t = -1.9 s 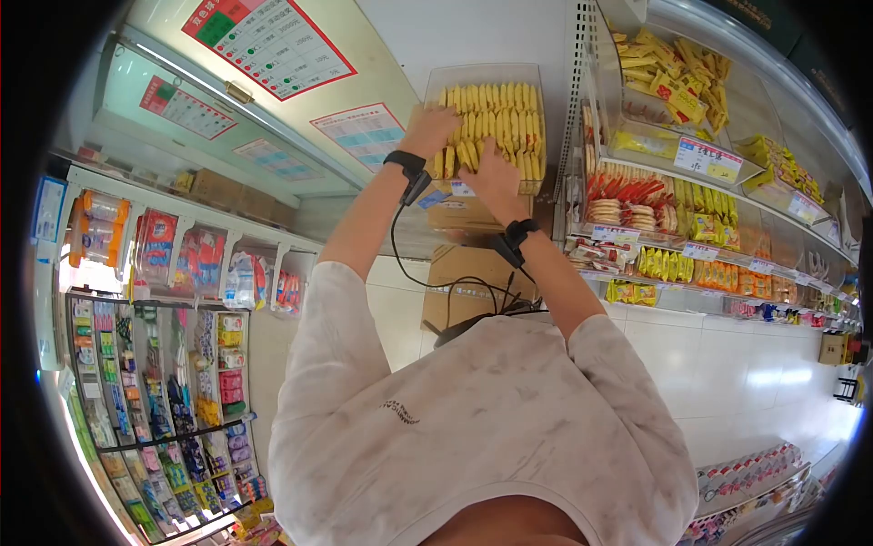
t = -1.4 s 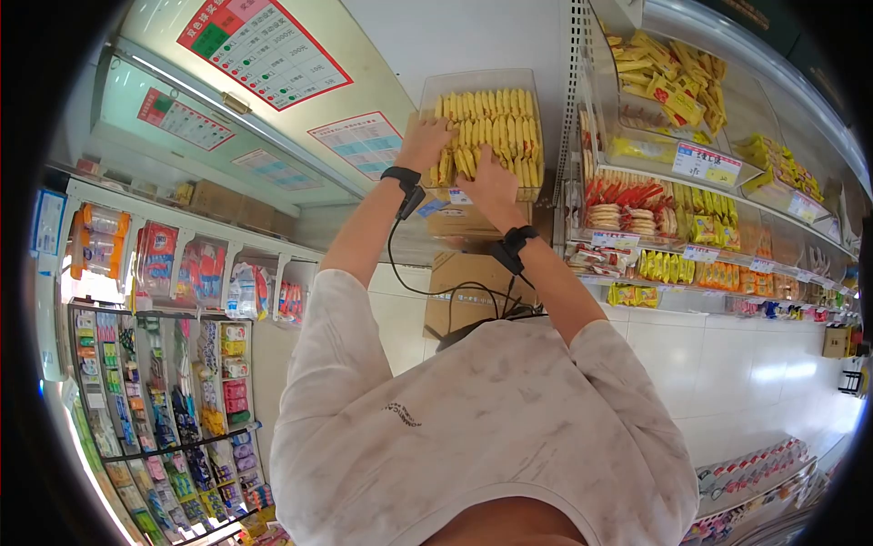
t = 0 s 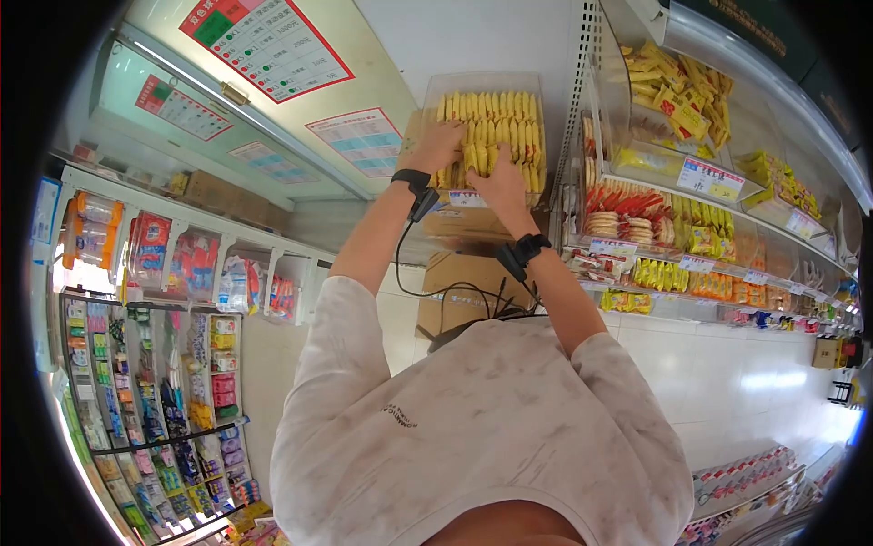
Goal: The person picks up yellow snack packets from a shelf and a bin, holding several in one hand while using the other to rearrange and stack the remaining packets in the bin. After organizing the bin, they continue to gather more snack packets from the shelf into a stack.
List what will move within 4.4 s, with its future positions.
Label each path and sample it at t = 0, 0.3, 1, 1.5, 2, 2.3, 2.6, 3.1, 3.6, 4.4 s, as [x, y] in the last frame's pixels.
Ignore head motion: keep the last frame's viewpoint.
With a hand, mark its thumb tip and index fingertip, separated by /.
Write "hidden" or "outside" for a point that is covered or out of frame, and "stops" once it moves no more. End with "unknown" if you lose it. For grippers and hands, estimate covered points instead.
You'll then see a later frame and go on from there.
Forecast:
small bunch of yellow snack packets: [482, 157] [496, 147] [509, 155] [541, 170] [557, 193] [547, 200] [529, 181] [461, 155] [466, 161] [466, 163]
left hand: [457, 155]/[467, 127] [466, 154]/[471, 115] [483, 154]/[482, 105] [506, 153]/[499, 102] [525, 159]/[511, 100] [532, 160]/[513, 111] [461, 160]/[451, 143] [447, 168]/[445, 157] [451, 171]/[450, 168] [448, 175]/[449, 167]
right hand: [468, 173]/[498, 147] [482, 160]/[514, 139] [497, 167]/[529, 146] [527, 180]/[558, 162] [544, 198]/[573, 184] [534, 206]/[563, 189] [519, 190]/[546, 170] [454, 172]/[477, 153] [457, 173]/[479, 150] [469, 169]/[478, 148]

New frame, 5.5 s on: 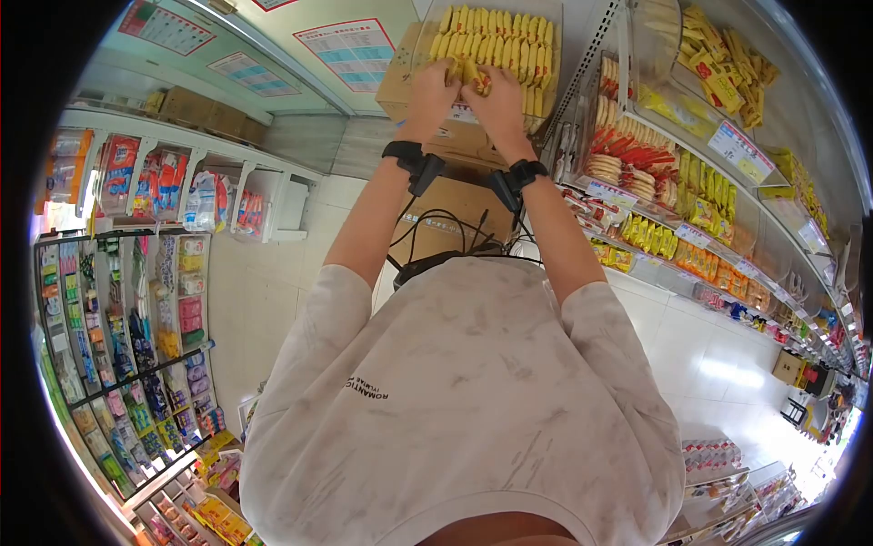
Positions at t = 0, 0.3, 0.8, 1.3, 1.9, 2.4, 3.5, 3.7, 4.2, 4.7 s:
thick stack of yellow snack packets: hidden hidden hidden hidden hidden hidden [719, 86] [719, 86] [716, 83] [731, 65]
left hand: [455, 75]/[450, 65] [455, 80]/[452, 71] [455, 84]/[452, 76] [460, 89]/[456, 81] [465, 98]/[455, 88] [474, 97]/[467, 80] [474, 105]/[476, 77] [477, 108]/[479, 81] [481, 93]/[477, 74] [501, 102]/[503, 79]
right hand: [468, 85]/[481, 68] [468, 89]/[476, 70] [471, 88]/[480, 70] [473, 90]/[483, 78] [468, 93]/[478, 83] [479, 92]/[479, 80] [483, 97]/[478, 88] [473, 118]/[464, 104] [734, 89]/[738, 73] [749, 98]/[764, 70]

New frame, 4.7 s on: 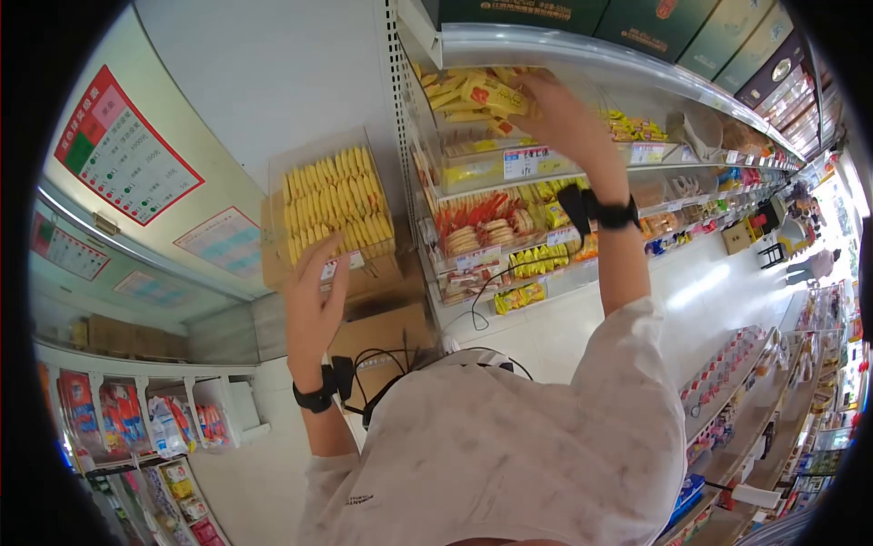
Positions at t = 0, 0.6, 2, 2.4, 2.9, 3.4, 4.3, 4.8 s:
thick stack of yellow snack packets: [494, 96] [378, 270] [376, 255] [414, 187] [390, 233] [355, 291] [362, 257] [377, 257]
left hand: [344, 261]/[338, 241] [389, 268]/[388, 248] [319, 240]/[368, 212] [395, 173]/[396, 154] [360, 236]/[371, 198] [324, 286]/[329, 255] [352, 248]/[338, 223] [364, 242]/[353, 220]
right hand: [513, 115]/[514, 80] [458, 115]/[449, 76] [448, 228]/[432, 204] [431, 206]/[421, 190] [409, 257]/[404, 213] [371, 324]/[346, 279] [486, 142]/[478, 122] [537, 120]/[533, 102]

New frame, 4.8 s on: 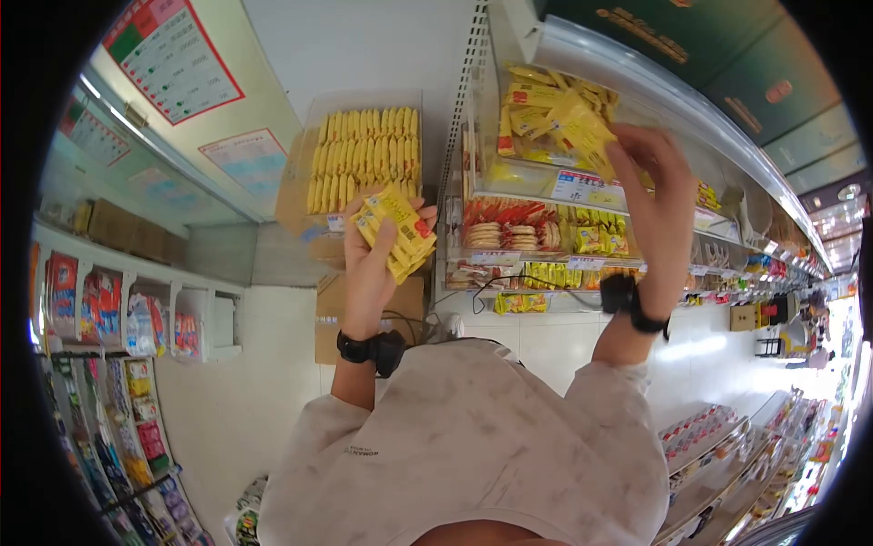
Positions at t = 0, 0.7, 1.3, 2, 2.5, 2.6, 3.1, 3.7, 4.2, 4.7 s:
thick stack of yellow snack packets: [396, 232] [401, 239] [400, 242] [408, 242] [400, 242] [405, 241] [401, 245] [434, 262] [389, 252] [370, 255]
left hand: [386, 217]/[382, 188] [401, 236]/[381, 193] [400, 236]/[383, 198] [411, 238]/[395, 201] [403, 237]/[383, 200] [409, 236]/[391, 198] [403, 239]/[385, 200] [426, 258]/[421, 214] [394, 245]/[375, 209] [371, 245]/[353, 229]
right hand: [611, 154]/[613, 133] [460, 241]/[463, 217] [555, 144]/[526, 119] [550, 135]/[520, 119] [569, 114]/[577, 97] [566, 122]/[565, 99] [579, 141]/[575, 111] [457, 271]/[463, 245] [416, 243]/[416, 216] [392, 256]/[387, 239]

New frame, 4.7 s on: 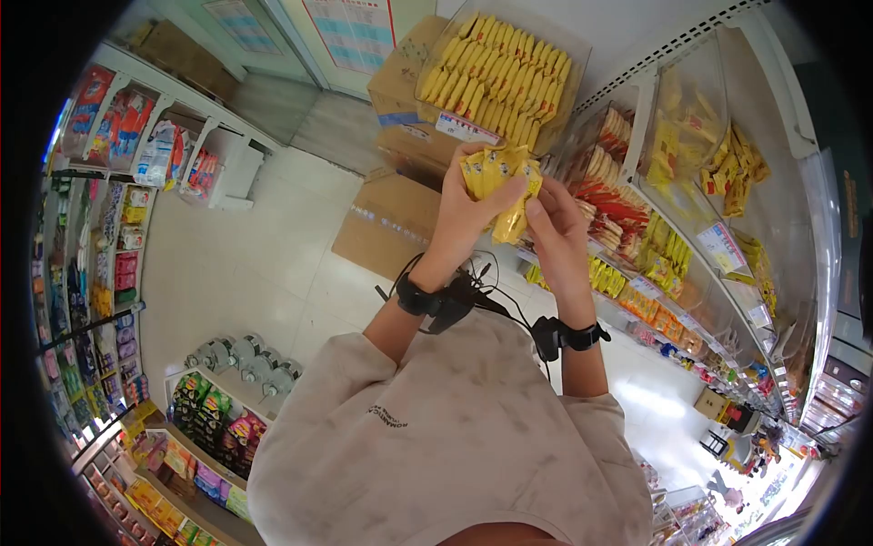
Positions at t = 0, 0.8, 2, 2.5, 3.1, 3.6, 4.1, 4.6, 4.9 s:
thick stack of yellow snack packets: [502, 186] [510, 174] [502, 146] [481, 134] [479, 148] [513, 96] [498, 101] stops
left hand: [518, 179]/[494, 147] [503, 146]/[506, 139] [492, 115]/[498, 103] [493, 128]/[487, 112] [466, 122]/[483, 108] [460, 76]/[469, 71] [472, 105]/[482, 91] [473, 111]/[479, 99] [473, 113]/[484, 100]
right hand: [528, 201]/[524, 177] [527, 195]/[537, 167] [518, 155]/[525, 130] [489, 174]/[507, 145] [469, 178]/[499, 140] [499, 115]/[537, 101] [486, 113]/[508, 117] [482, 107]/[513, 115] [477, 110]/[526, 107]

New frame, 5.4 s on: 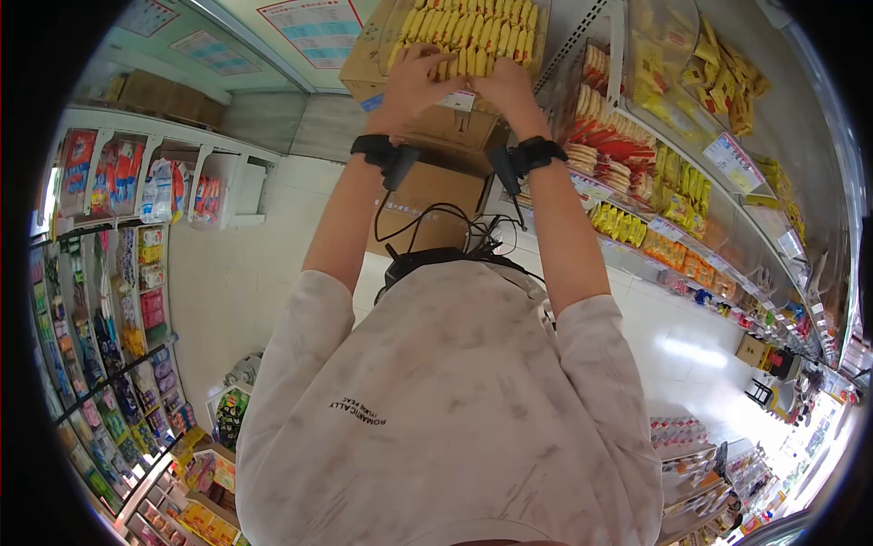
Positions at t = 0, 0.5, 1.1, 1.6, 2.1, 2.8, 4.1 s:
few yellow snack packets: hidden hidden hidden hidden hidden [725, 82] [670, 146]
left hand: [455, 77]/[452, 56] [445, 75]/[452, 53] [480, 111]/[478, 75] [491, 105]/[484, 63] [502, 113]/[499, 70] [545, 118]/[551, 62] [667, 150]/[672, 117]
right hand: [469, 80]/[486, 83] [476, 78]/[492, 84] [488, 79]/[497, 66] [497, 104]/[492, 86] [645, 169]/[624, 146] [734, 92]/[723, 82] [682, 187]/[693, 169]

